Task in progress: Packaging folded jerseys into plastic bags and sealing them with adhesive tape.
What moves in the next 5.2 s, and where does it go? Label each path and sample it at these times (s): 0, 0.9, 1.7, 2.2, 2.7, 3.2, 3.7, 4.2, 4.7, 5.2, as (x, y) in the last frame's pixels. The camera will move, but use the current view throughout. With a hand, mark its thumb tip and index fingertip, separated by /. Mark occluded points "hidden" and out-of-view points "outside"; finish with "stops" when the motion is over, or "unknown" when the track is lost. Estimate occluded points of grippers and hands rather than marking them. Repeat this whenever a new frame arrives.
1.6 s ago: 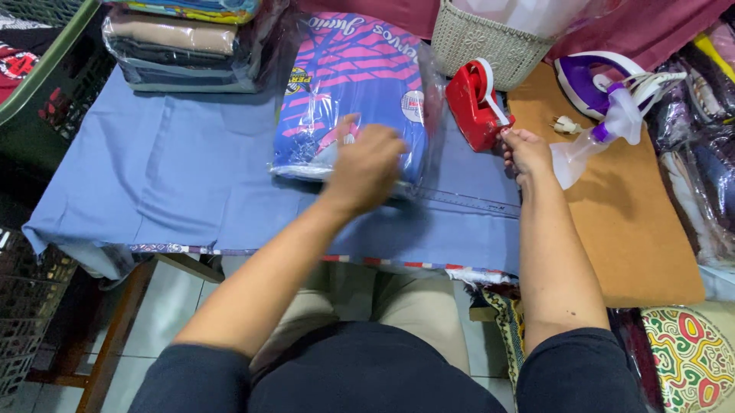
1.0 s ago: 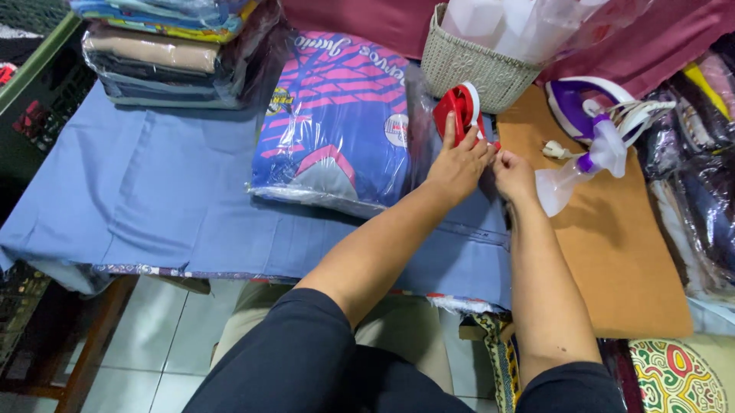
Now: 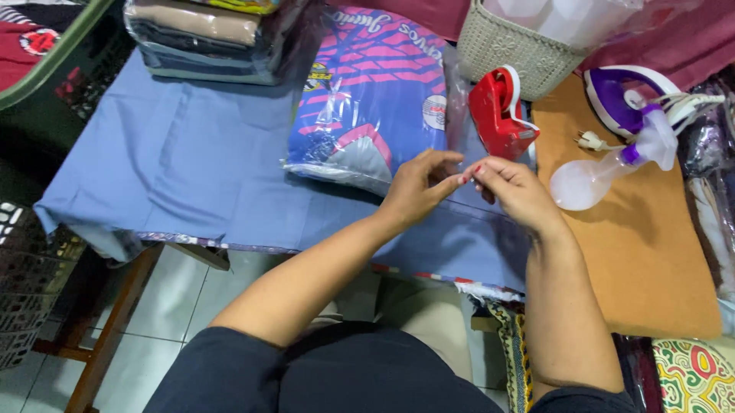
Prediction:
transparent ruler: (473, 209) (473, 209) (473, 209) (476, 209) (478, 209) (528, 208) (527, 219) stops
left hand: (461, 180)/(459, 161) (298, 173)/(291, 155) (299, 168)/(294, 167) (292, 159)/(294, 126) (371, 175)/(376, 133) (323, 166)/(313, 133) (287, 171)/(281, 169) (292, 165)/(287, 161) (294, 168)/(289, 162) (288, 169)/(284, 162)
right hand: (482, 168)/(467, 179) (343, 183)/(344, 176) (318, 135)/(317, 127) (398, 124)/(420, 125) (462, 214)/(470, 206) (534, 214)/(537, 213) (422, 201)/(423, 197) (422, 201)/(423, 199) stops

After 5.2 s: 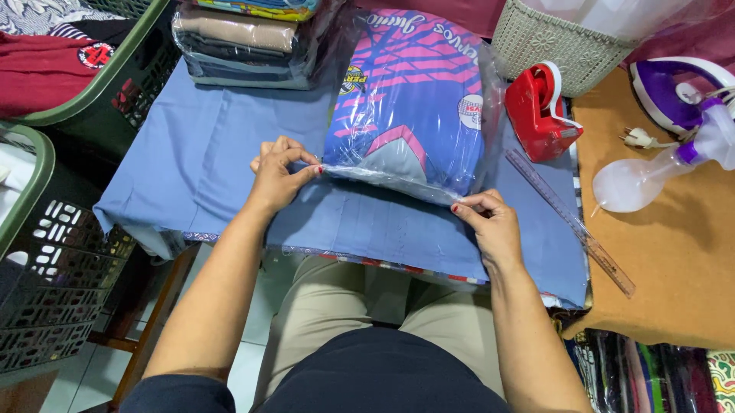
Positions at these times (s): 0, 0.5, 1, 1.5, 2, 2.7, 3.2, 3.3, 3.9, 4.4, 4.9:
left hand: (320, 174)/(316, 168) (326, 174)/(322, 168) (326, 175)/(318, 167) (334, 174)/(326, 172) (328, 172)/(324, 176) (323, 178)/(316, 175) (324, 183)/(318, 180) (322, 178)/(321, 176) (320, 180)/(316, 175) (321, 183)/(317, 179) (321, 184)/(311, 184)
right hand: (453, 210)/(457, 205) (455, 207)/(457, 204) (454, 210)/(455, 205) (455, 205)/(457, 202) (456, 206)/(457, 203) (457, 204)/(458, 203) (458, 201)/(460, 203) (460, 200)/(461, 204) (461, 202)/(463, 206) (370, 176)/(355, 167) (328, 174)/(329, 167)

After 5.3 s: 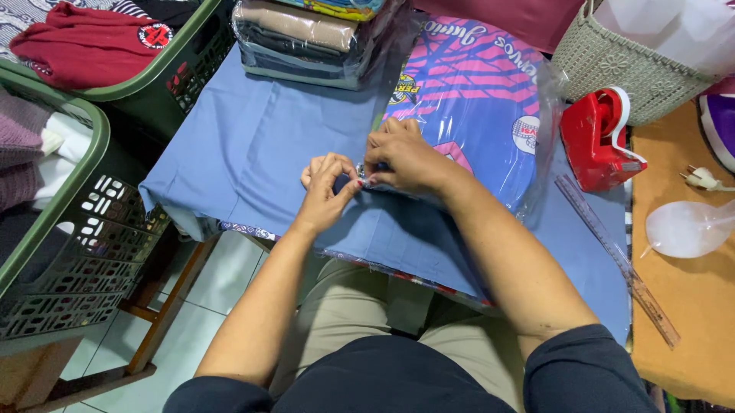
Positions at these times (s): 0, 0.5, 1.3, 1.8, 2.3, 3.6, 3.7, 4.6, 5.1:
right hand: (371, 188)/(372, 178) (370, 186)/(368, 181) (371, 193)/(368, 187) (371, 186)/(371, 179) (386, 167)/(388, 158) (375, 202)/(385, 186) (377, 202)/(385, 185) (469, 194)/(470, 191) (495, 231)/(497, 230)

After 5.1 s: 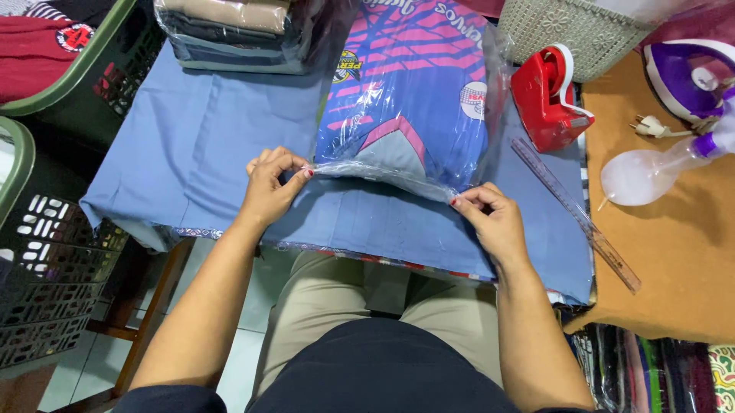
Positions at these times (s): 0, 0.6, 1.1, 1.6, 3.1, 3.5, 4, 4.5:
clear plastic bag of folded clothes with blue and pink jersey: (409, 89) (408, 89) (405, 89) (409, 87) (390, 93) (387, 117) (396, 109) (421, 128)
left hand: (311, 174)/(307, 173) (313, 173)/(300, 172) (308, 172)/(298, 168) (346, 162)/(326, 125) (377, 202)/(383, 170) (373, 210)/(347, 169) (329, 137)/(299, 116) (365, 102)/(338, 62)
right hand: (455, 203)/(457, 202) (464, 201)/(467, 200) (466, 209)/(476, 206) (460, 188)/(468, 184) (474, 56)/(476, 48) (432, 30)/(441, 23) (482, 93)/(509, 103) (526, 156)/(517, 169)

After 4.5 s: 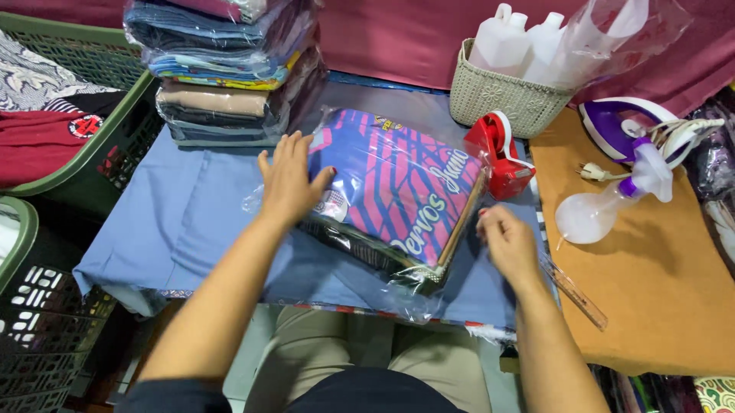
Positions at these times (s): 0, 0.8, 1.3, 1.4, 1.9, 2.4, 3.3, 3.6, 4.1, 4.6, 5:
clear plastic bag of folded clothes with blue and pink jersey: (388, 195) (387, 185) (382, 178) (381, 178) (381, 178) (370, 181) (377, 183) (376, 195) (372, 194) (375, 201) (375, 186)
left hand: (335, 175)/(310, 143) (346, 202)/(336, 160) (380, 266)/(383, 206) (393, 275)/(404, 213) (404, 280)/(429, 224) (397, 257)/(420, 227) (404, 230)/(405, 181) (361, 119)/(349, 97) (347, 95)/(335, 87) (341, 100)/(338, 107) (326, 129)/(314, 111)
right hand: (486, 215)/(480, 226) (451, 184)/(455, 176) (463, 217)/(459, 230) (457, 223)/(454, 239) (455, 226)/(451, 242) (428, 238)/(422, 253) (455, 129)/(447, 135) (433, 104)/(435, 125) (431, 116)/(435, 126) (431, 127)/(430, 130) (441, 118)/(457, 130)

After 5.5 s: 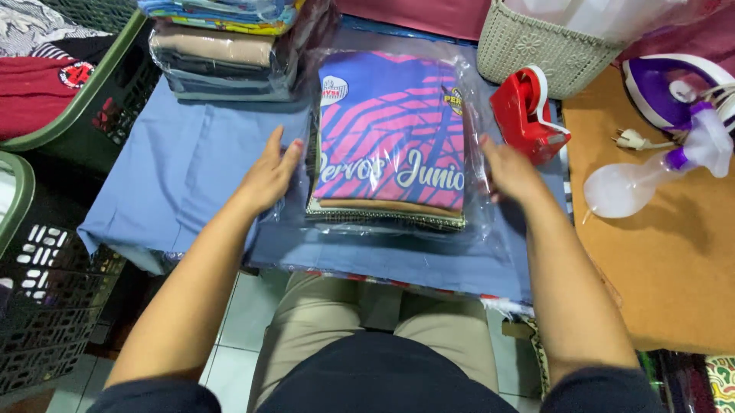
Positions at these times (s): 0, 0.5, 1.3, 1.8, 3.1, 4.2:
left hand: (298, 142)/(276, 118) (330, 235)/(311, 176) (379, 211)/(381, 155) (394, 144)/(396, 108) (373, 73)/(360, 54) (316, 225)/(288, 172)
right hand: (483, 139)/(483, 170) (448, 239)/(451, 218) (439, 193)/(435, 162) (431, 153)/(430, 122) (431, 64)/(418, 64) (455, 243)/(487, 184)

